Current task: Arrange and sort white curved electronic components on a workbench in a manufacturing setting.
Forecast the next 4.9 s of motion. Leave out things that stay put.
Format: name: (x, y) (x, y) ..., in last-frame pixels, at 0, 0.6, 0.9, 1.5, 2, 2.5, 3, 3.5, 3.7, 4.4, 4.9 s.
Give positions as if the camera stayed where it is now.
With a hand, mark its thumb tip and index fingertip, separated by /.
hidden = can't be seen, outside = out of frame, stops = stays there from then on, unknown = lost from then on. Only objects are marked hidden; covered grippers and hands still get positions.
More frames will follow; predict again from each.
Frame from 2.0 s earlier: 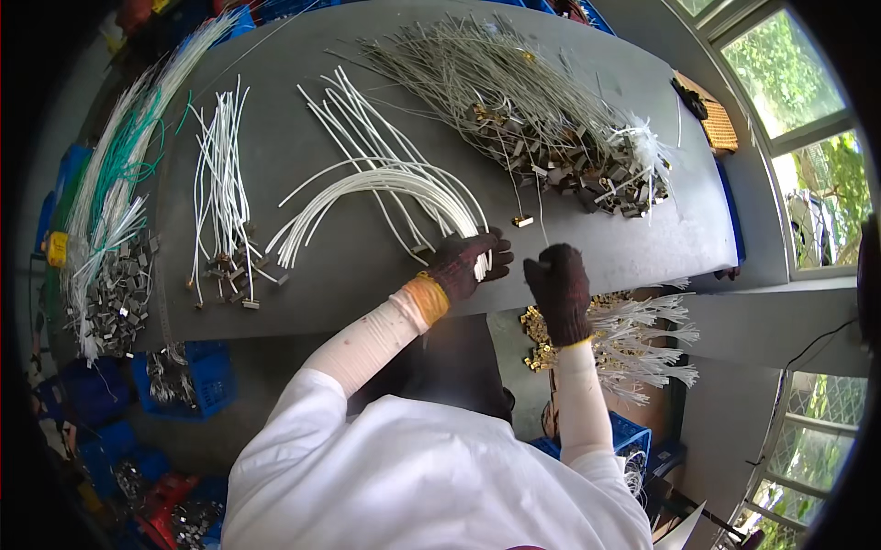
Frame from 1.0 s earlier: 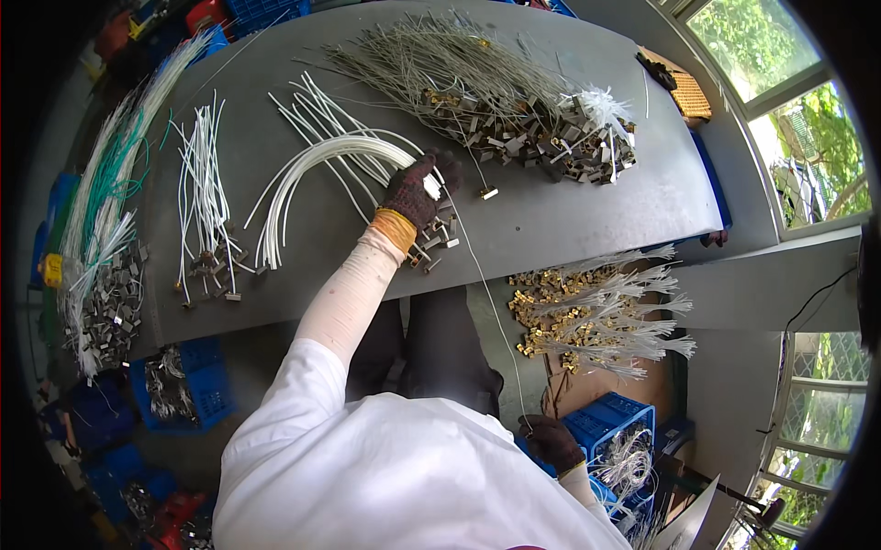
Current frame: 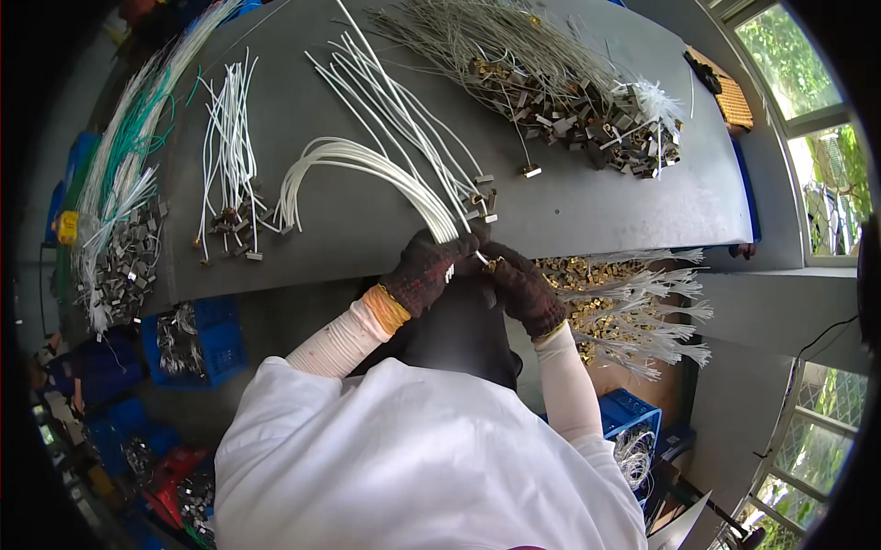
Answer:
bundle of curved white sleeves: (361, 155) (331, 117) (356, 131) (367, 116) (355, 122) (374, 133) (373, 144) (332, 127) (342, 123) (367, 123) (366, 122)
thin wire with metal terminal: (420, 144) (390, 153) hidden hidden hidden hidden hidden hidden hidden hidden hidden
thin wire with metal terminal: (516, 126) (515, 128) (530, 158) (523, 276) (521, 273) (508, 258) (430, 162) (411, 132) hidden hidden hidden
thin wire with metal terminal: hidden hidden hidden hidden hidden hidden hidden hidden hidden (452, 113) (490, 273)
left hand: (473, 251)/(485, 233) (429, 191)/(437, 192) (475, 180)/(486, 179) (468, 134)/(481, 129) (456, 129)/(471, 126) (467, 172)/(485, 169) (475, 240)/(493, 221) (434, 207)/(445, 195) (426, 186)/(440, 195) (454, 170)/(471, 158) (469, 147)/(478, 150)
right hand: (495, 269)/(479, 241) (528, 165)/(543, 158) (533, 246)/(531, 248) (537, 415)/(531, 409) (541, 414)/(536, 409) (529, 385)/(526, 386) (499, 267)/(488, 248) (512, 201)/(516, 184) (528, 147)/(532, 123) (480, 186)/(486, 185) (542, 373)/(540, 381)

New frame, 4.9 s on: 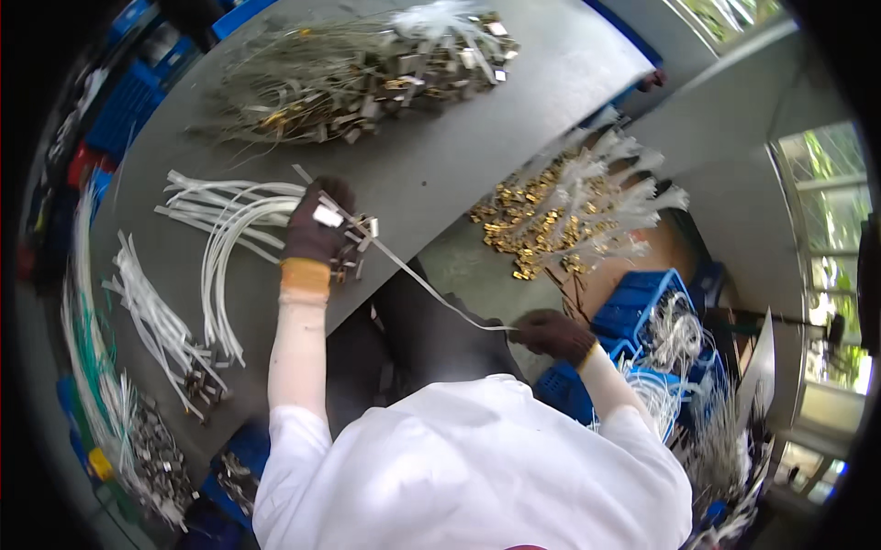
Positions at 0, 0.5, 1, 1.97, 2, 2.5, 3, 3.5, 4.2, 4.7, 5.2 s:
bundle of curved white sleeves: (224, 234) (214, 229) (209, 233) (202, 243) (202, 243) (198, 245) (230, 274) (224, 281) (203, 252) (214, 247) (249, 225)
thin wire with metal terminal: (413, 275) (429, 273) (424, 269) (406, 285) (406, 284) (404, 285) (260, 236) (237, 238) (253, 232) hidden hidden
thin wire with metal terminal: hidden hidden hidden hidden hidden hidden hidden hidden hidden (263, 156) (333, 199)
left hand: (317, 187)/(327, 183) (292, 176)/(302, 171) (290, 184)/(303, 177) (268, 197)/(277, 186) (267, 198)/(275, 187) (273, 204)/(284, 191) (349, 282)/(361, 262) (340, 274)/(354, 265) (284, 254)/(302, 254) (314, 252)/(302, 221) (342, 194)/(352, 189)
right hand: (517, 333)/(521, 340) (554, 355)/(564, 357) (547, 348)/(552, 352) (552, 356)/(550, 352) (554, 358)/(546, 349) (543, 350)/(543, 350) (424, 292)/(423, 293) (358, 283)/(346, 258) (347, 140)/(330, 124) (345, 146)/(338, 132) (451, 259)/(452, 267)

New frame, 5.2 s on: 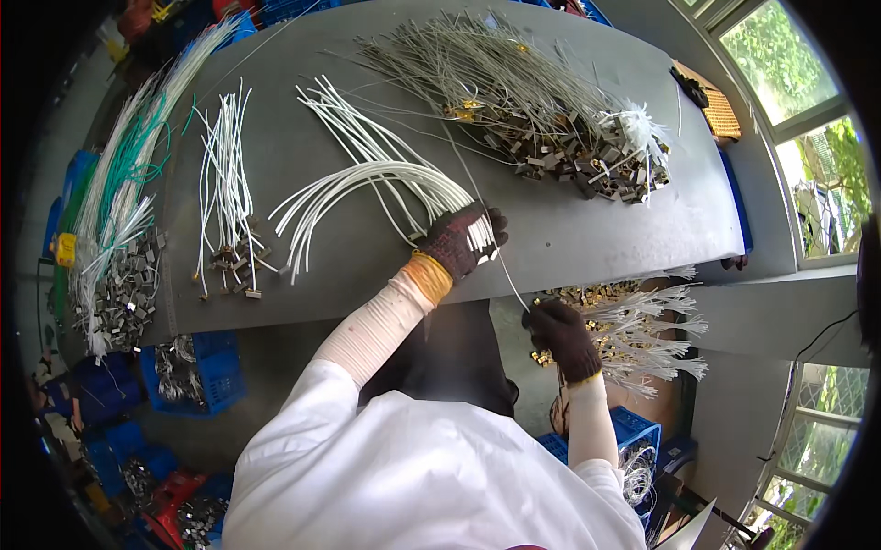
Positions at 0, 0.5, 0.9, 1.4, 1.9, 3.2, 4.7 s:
bundle of curved white sleeves: (379, 170) (349, 151) (345, 150) (357, 152) (358, 192) (344, 161) (350, 146)
thin wire with metal terminal: (482, 206) (510, 307) (512, 311) (502, 293) (401, 185) (418, 148) hidden
thin wire with metal terminal: hidden hidden hidden hidden hidden (466, 145) (510, 315)
left hand: (477, 204)/(486, 205) (442, 167)/(454, 166) (440, 163)/(452, 166) (446, 182)/(458, 184) (458, 282)/(466, 266) (430, 218)/(442, 210) (450, 154)/(461, 152)
right hand: (535, 313)/(529, 319) (552, 438)/(551, 437) (554, 436)/(552, 434) (551, 412)/(546, 412) (480, 303)/(470, 299) (530, 169)/(528, 150) (545, 443)/(538, 445)

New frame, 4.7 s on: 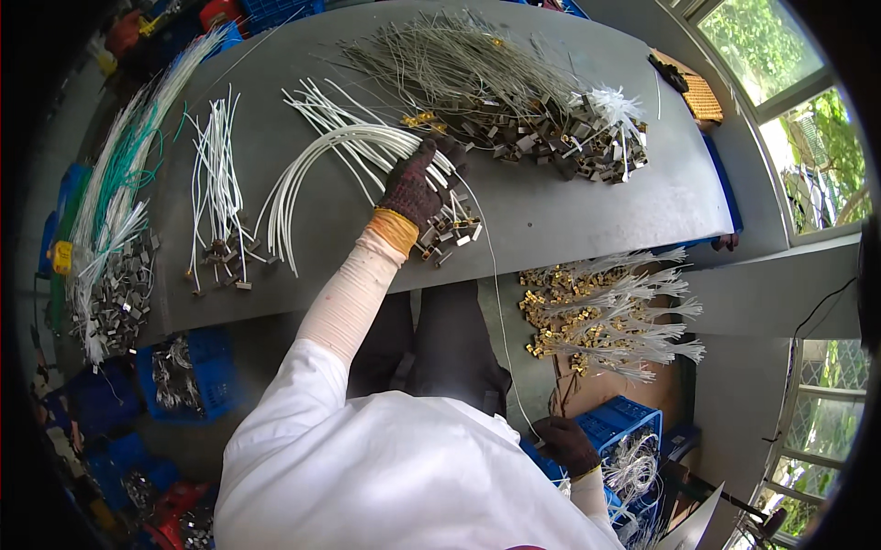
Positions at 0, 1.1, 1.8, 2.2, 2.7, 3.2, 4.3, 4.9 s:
bundle of curved white sleeves: (335, 137) (343, 173) (322, 151) (319, 148) (327, 148) (336, 146) (317, 129) (298, 129)
thin wire with metal terminal: (497, 296) (402, 204) (384, 165) hidden hidden hidden hidden hidden
thin wire with metal terminal: hidden hidden hidden hidden hidden (418, 127) (422, 205) (455, 277)
left hand: (429, 140)/(440, 138) (436, 250)/(447, 239) (397, 215)/(406, 218) (397, 216)/(406, 213) (399, 210)/(410, 206) (424, 191)/(431, 182) (406, 156)/(410, 151) (388, 130)/(399, 125)
right hand: (541, 427)/(534, 429) (509, 319)/(504, 316) (474, 166)/(472, 151) (460, 170)/(459, 154) (478, 136)/(479, 132) (470, 180)/(465, 174) (487, 280)/(480, 288) (546, 396)/(541, 405)

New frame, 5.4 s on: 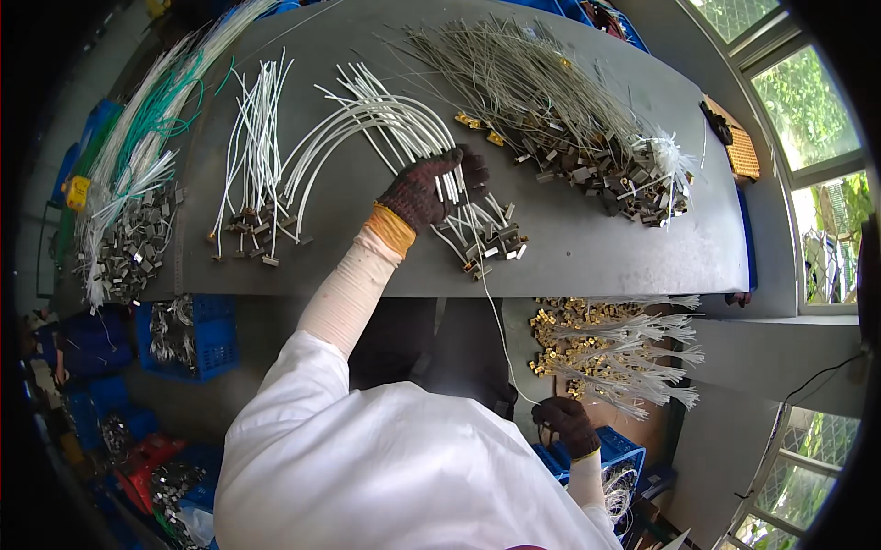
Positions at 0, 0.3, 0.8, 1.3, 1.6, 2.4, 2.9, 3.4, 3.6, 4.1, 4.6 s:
bundle of curved white sleeves: (365, 113) (381, 152) (380, 175) (370, 135) (384, 149) (419, 155) (381, 208) (385, 152) (387, 153) (385, 194) (365, 152)
thin wire with metal terminal: (485, 282) (462, 239) (430, 193) (435, 171) (449, 184) (462, 190) (437, 193) (433, 179) (432, 175) (438, 161) (432, 145)
left hand: (452, 156)/(466, 152) (463, 244)/(481, 232) (463, 262)/(473, 262) (447, 204)/(461, 197) (465, 224)/(479, 220) (473, 269)/(482, 256) (465, 286)/(480, 276) (461, 230)/(473, 229) (461, 231)/(470, 235) (469, 269)/(481, 253) (432, 216)/(441, 216)
right hand: (548, 408)/(540, 414) (522, 361)/(520, 360) (474, 300)/(463, 275) (483, 326)/(472, 321) (483, 338)/(477, 319) (484, 331)/(470, 309) (497, 305)/(473, 286) (510, 306)/(493, 292) (500, 313)/(492, 294) (491, 289)/(471, 268) (499, 238)/(500, 220)

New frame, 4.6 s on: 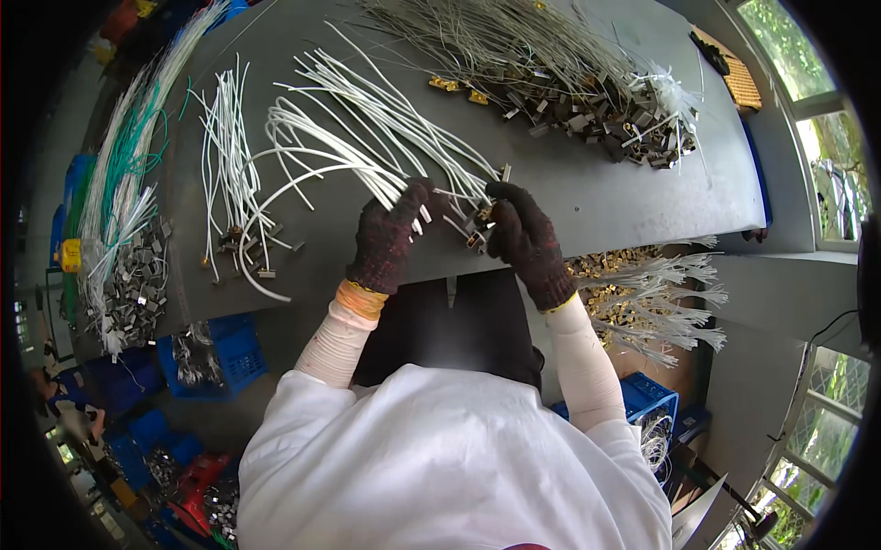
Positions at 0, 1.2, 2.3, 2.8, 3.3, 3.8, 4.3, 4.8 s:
bundle of curved white sleeves: (335, 144) (418, 127) (386, 111) (369, 170) (335, 125) (352, 120) (343, 112) (328, 109)
thin wire with metal terminal: hidden (563, 257) (539, 260) (426, 122) (405, 134) hidden hidden hidden
thin wire with metal terminal: hidden hidden hidden hidden hidden (512, 126) (537, 245) (532, 252)
left hand: (421, 198)/(432, 194) (528, 186)/(543, 182) (492, 156)/(504, 154) (475, 241)/(495, 212) (430, 192)/(434, 199) (459, 171)/(471, 165) (459, 130)/(473, 122) (439, 119)/(451, 110)
right hand: (499, 210)/(497, 188) (591, 410)/(584, 402) (572, 391)/(565, 381) (512, 243)/(497, 222) (513, 131)/(514, 118) (562, 214)/(562, 212) (572, 394)/(570, 391) (573, 398)/(569, 396)

